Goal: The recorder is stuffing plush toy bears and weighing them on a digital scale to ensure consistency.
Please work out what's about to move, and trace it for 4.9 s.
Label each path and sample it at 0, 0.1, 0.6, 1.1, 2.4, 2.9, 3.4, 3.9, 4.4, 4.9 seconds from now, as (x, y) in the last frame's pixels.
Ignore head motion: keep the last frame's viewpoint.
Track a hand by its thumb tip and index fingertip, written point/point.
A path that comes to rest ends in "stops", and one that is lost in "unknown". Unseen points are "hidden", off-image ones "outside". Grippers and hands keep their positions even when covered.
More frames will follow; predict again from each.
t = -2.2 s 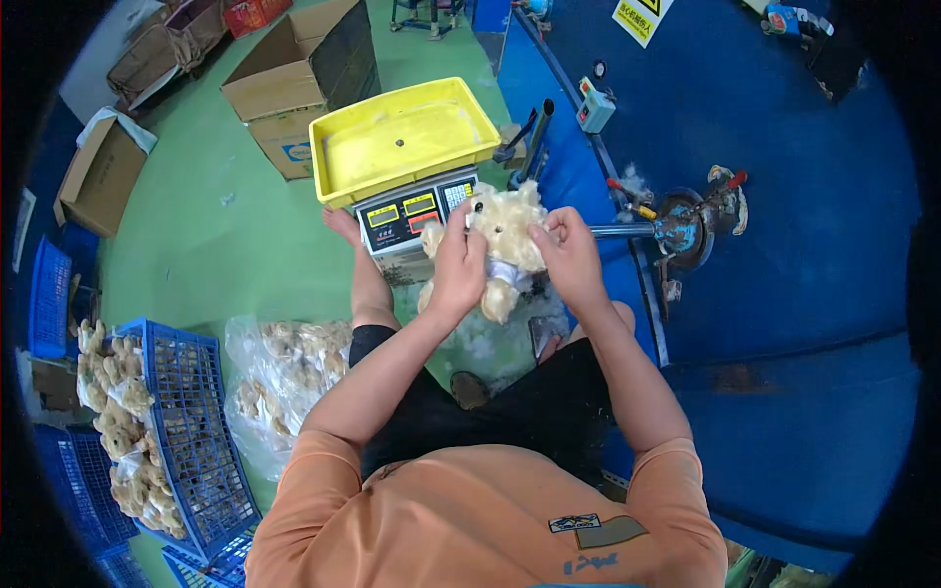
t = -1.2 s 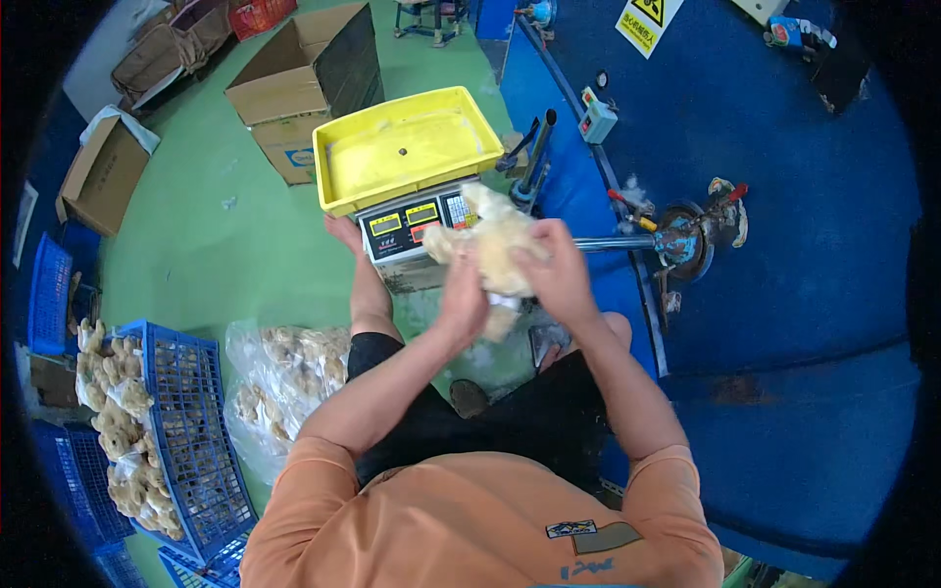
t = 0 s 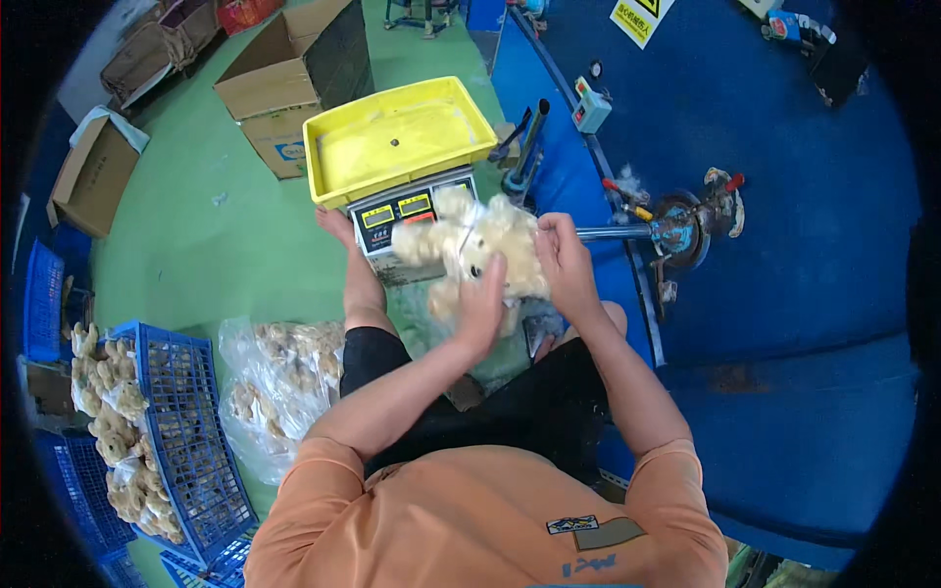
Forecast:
cream teddy bear in white shirt: (473, 253) (496, 240) (475, 251) (486, 249) (373, 135) (375, 134) (369, 128) (454, 289) (535, 223) (307, 281)
left hand: (487, 235)/(497, 236) (488, 222)/(503, 224) (450, 256)/(450, 251) (466, 244)/(458, 234) (396, 294)/(398, 290) (388, 132)/(383, 118) (382, 155)/(370, 144) (466, 308)/(450, 273) (522, 262)/(518, 239) (263, 311)/(273, 303)
right hand: (534, 238)/(539, 225) (531, 237)/(540, 218) (522, 243)/(535, 204) (534, 244)/(546, 203) (549, 192)/(562, 204) (554, 194)/(564, 205) (555, 193)/(567, 205) (551, 190)/(565, 203) (571, 198)/(570, 181) (579, 168)/(578, 174)

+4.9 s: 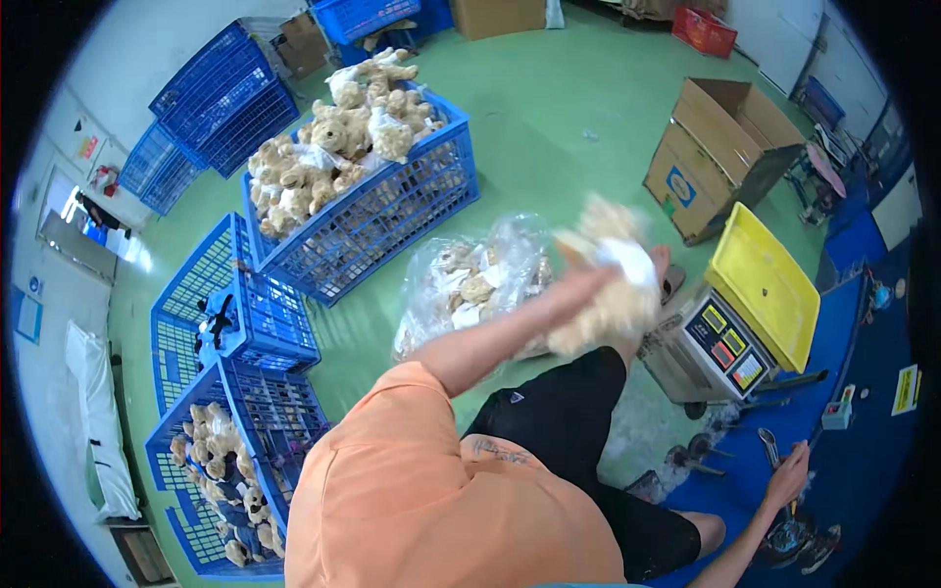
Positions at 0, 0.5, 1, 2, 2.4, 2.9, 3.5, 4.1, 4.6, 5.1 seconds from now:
cream teddy bear in white shirt: (610, 276) (353, 65) (426, 93) stops
cream teddy bear in white shirt: hidden hidden hidden (473, 286) (613, 273) (726, 422) (708, 421) (732, 415) (745, 414) (750, 461)
left hand: (610, 269)/(607, 269) (430, 117)/(420, 103) (493, 319)/(489, 315) (480, 267)/(479, 263) (639, 328)/(642, 320) (709, 429)/(709, 427) (719, 404)/(720, 406) (746, 400)/(748, 399) (765, 406)/(766, 405) (787, 427)/(788, 424)
right hand: (804, 441)/(796, 442) (807, 442)/(801, 443) (802, 469)/(813, 455) (805, 465)/(796, 468) (725, 415)/(751, 386) (700, 432)/(713, 424) (720, 432)/(725, 428) (736, 437)/(731, 435) (746, 445)/(745, 439) (765, 498)/(766, 494)

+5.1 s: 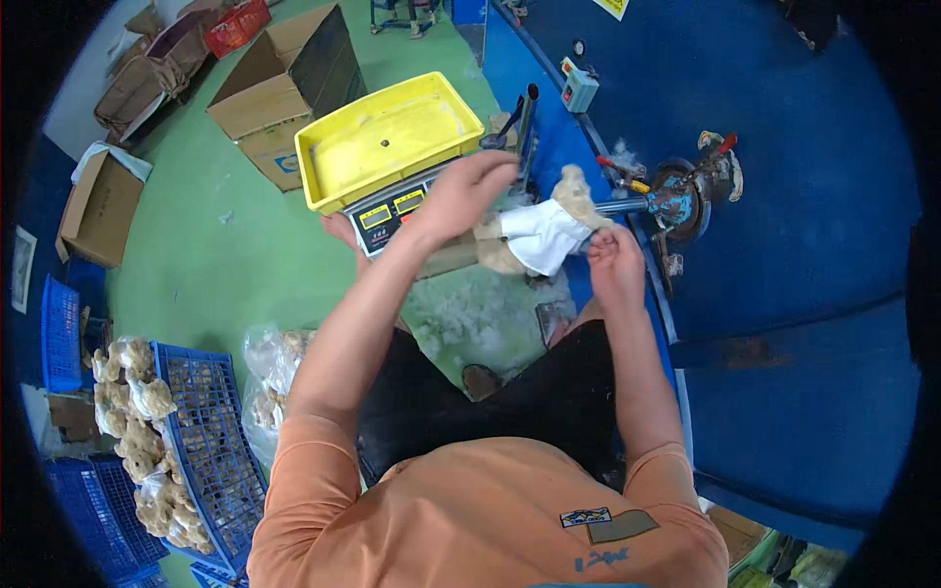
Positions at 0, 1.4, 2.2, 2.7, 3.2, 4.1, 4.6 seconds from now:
cream teddy bear in white shirt: (541, 232) (534, 229) (539, 224) (520, 210) (550, 206) (514, 227) (498, 214)
left hand: (510, 184)/(514, 176) (485, 271)/(477, 256) (452, 202)/(476, 210) (448, 201)/(461, 193) (489, 196)/(498, 197) (513, 252)/(470, 195) (502, 239)/(469, 175)
right hand: (600, 224)/(595, 222) (502, 226)/(504, 205) (525, 233)/(532, 211) (532, 193)/(544, 195) (558, 181)/(572, 194) (512, 200)/(519, 198) (524, 166)/(525, 171)

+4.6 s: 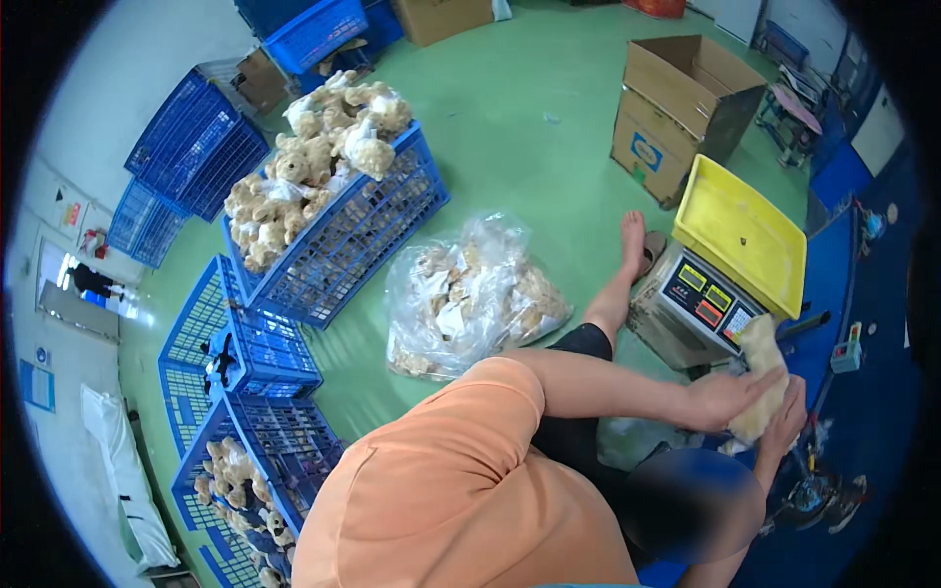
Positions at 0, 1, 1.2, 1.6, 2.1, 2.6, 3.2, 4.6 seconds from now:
cream teddy bear in white shirt: (757, 382) (758, 378) (744, 400) (758, 408) (759, 386) (755, 395) stops
left hand: (745, 400)/(780, 345) (721, 376)/(741, 353) (722, 393)/(744, 371) (751, 392)/(751, 390) (760, 340)/(762, 345) (751, 372)/(759, 376) (750, 362)/(752, 364) (743, 385)/(755, 360)
right hand: (797, 376)/(789, 376) (757, 421)/(768, 419) (758, 414)/(769, 411) (767, 441)/(778, 436) (760, 393)/(774, 391) (755, 402)/(775, 387) (756, 393)/(770, 380) (758, 401)/(771, 388)

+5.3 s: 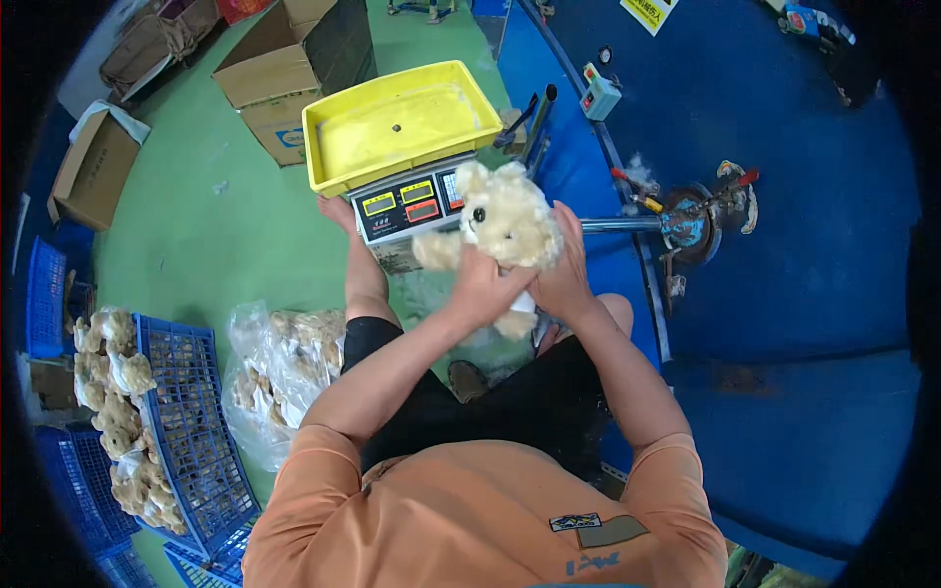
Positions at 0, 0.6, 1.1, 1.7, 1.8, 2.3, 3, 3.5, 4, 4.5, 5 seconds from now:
cream teddy bear in white shirt: (497, 243) (487, 229) (358, 128) (366, 110) (366, 110) (368, 110) (443, 264) (412, 265) (345, 310) (346, 322) (355, 332)
left hand: (529, 247)/(521, 206) (522, 246)/(519, 197) (381, 140)/(390, 99) (435, 311)/(435, 287) (408, 257)/(404, 228) (389, 130)/(391, 108) (433, 255)/(420, 229) (451, 286)/(435, 247) (386, 310)/(363, 287) (380, 325)/(349, 305) (389, 340)/(367, 318)
right hand: (509, 244)/(514, 213) (510, 240)/(515, 209) (526, 210)/(532, 195) (529, 205)/(542, 204) (529, 204)/(542, 203) (533, 203)/(542, 198) (533, 201)/(542, 198) (459, 286)/(453, 270) (403, 315)/(388, 306) (394, 341)/(399, 334) (392, 345)/(392, 338)

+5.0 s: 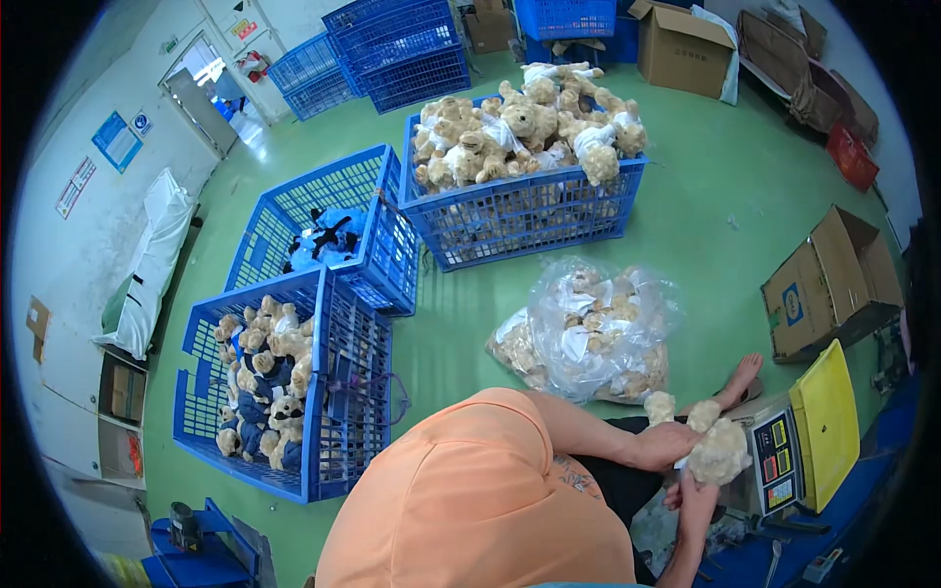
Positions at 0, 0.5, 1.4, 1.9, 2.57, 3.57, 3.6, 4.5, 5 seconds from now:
cream teddy bear in white shirt: (703, 441) (699, 447) (583, 73) (579, 91) stops
cream teddy bear in white shirt: hidden hidden hidden hidden (600, 318) (694, 536) (693, 537) (729, 516) (776, 527)
left hand: (681, 461)/(702, 442) (675, 466)/(690, 455) (647, 188)/(643, 206) (575, 356)/(571, 351) (590, 313)/(587, 311) (708, 520)/(725, 512) (704, 522)/(717, 517) (752, 499)/(746, 504) (780, 556)/(777, 549)
right hand: (690, 473)/(688, 468) (691, 480)/(685, 479) (679, 494)/(687, 483) (658, 530)/(660, 524) (657, 520)/(655, 517) (722, 536)/(733, 525) (722, 538)/(733, 529) (721, 522)/(731, 520) (752, 557)/(753, 558)

